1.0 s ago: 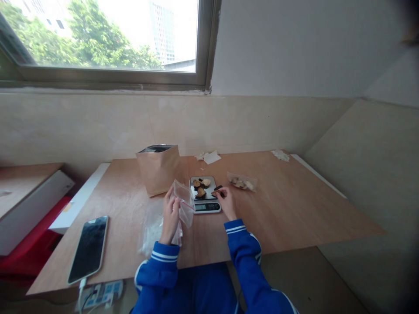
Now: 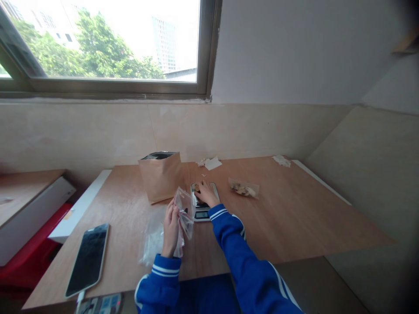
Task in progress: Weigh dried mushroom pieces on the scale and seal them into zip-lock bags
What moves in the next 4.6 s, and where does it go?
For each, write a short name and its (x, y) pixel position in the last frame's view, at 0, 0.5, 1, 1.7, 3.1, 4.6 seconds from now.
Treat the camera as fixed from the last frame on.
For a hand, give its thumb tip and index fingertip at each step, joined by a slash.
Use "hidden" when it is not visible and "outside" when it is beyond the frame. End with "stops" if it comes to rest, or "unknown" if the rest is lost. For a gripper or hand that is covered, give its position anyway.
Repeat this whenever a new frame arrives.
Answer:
clear zip-lock bag: (184, 213) (184, 213) (187, 213) (181, 212) (186, 220) (192, 230)
handful of dried mushroom pieces: (200, 188) (202, 180) (192, 188) (184, 206) hidden hidden
left hand: (176, 207)/(180, 201) (175, 206)/(179, 200) (181, 206)/(182, 200) (169, 206)/(175, 200) (179, 220)/(183, 212) (172, 218)/(173, 217)
right hand: (195, 192)/(195, 184) (200, 182)/(200, 173) (195, 179)/(193, 174) (202, 197)/(200, 189) (192, 220)/(185, 211) (208, 217)/(205, 218)

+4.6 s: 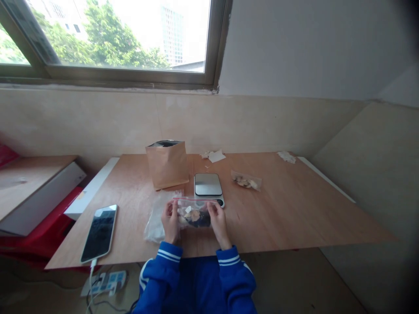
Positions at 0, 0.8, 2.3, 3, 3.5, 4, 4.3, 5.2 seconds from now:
left hand: (177, 202)/(178, 202) (185, 207)/(186, 207) (188, 208)/(190, 209) (188, 208)/(189, 211) (187, 208)/(189, 211) (187, 208)/(187, 211) (184, 207)/(186, 211) (188, 209)/(189, 212)
right hand: (211, 203)/(207, 204) (218, 205)/(215, 204) (216, 206)/(213, 204) (220, 206)/(215, 206) (219, 206)/(214, 205) (217, 206)/(215, 205) (221, 207)/(215, 206) (217, 206)/(213, 207)

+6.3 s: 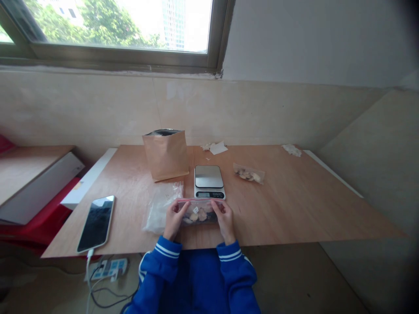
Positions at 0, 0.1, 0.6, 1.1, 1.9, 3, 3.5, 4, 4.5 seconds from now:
clear zip-lock bag: (200, 211) (200, 211) (200, 214) (201, 214) (199, 214) (200, 204) (218, 198) (247, 180) (244, 174)
left hand: (190, 203)/(190, 202) (190, 203)/(190, 203) (193, 205)/(193, 204) (194, 206)/(195, 205) (192, 205)/(193, 206) (182, 192)/(189, 200) (195, 188)/(200, 196) (167, 135)/(162, 124) (159, 138)/(154, 132)
right hand: (213, 202)/(211, 201) (213, 201)/(212, 201) (210, 204)/(210, 202) (210, 203)/(211, 194) (206, 201)/(204, 208) (217, 196)/(213, 200) (242, 186)/(235, 189) (262, 166)/(263, 167) (247, 170)/(253, 166)

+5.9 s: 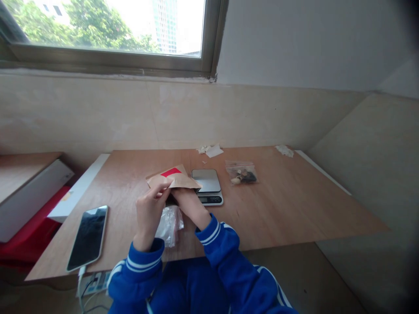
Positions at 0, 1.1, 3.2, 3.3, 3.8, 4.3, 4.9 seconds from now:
handful of dried mushroom pieces: hidden (218, 193) (205, 180) stops
few dark dried mushroom pieces: hidden hidden hidden hidden (182, 202) (212, 185) (209, 184)
left hand: (171, 189)/(172, 186) (169, 178)/(170, 175) (164, 191)/(162, 200) (165, 192)/(162, 200) (162, 188)/(160, 195) stops

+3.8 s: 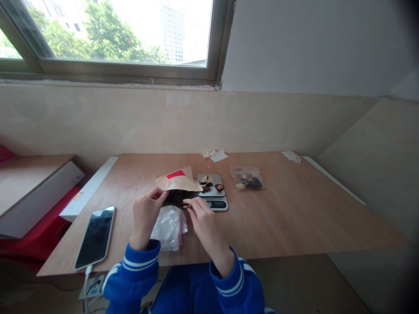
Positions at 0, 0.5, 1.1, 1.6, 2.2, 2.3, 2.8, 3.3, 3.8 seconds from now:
few dark dried mushroom pieces: (187, 205) (216, 189) stops
right hand: (191, 209)/(181, 203) (218, 192)/(214, 191) (180, 207)/(173, 206) (166, 192)/(162, 188) (175, 195)/(171, 187) (175, 195)/(171, 187) (178, 199)/(173, 193) (182, 201)/(172, 199) (214, 205)/(211, 197)

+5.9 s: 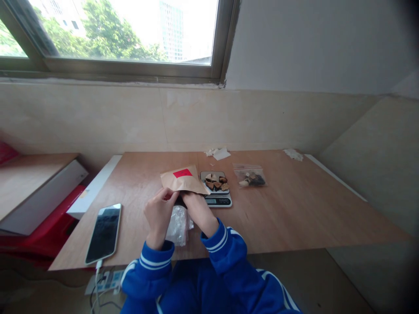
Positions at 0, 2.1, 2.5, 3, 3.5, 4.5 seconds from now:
small dried mushroom piece: hidden hidden (182, 201) (222, 177) stops
left hand: (176, 192)/(174, 198) (174, 195)/(173, 199) (171, 192)/(170, 196) (161, 182)/(159, 187) (164, 178)/(162, 183) (176, 187)/(176, 190)

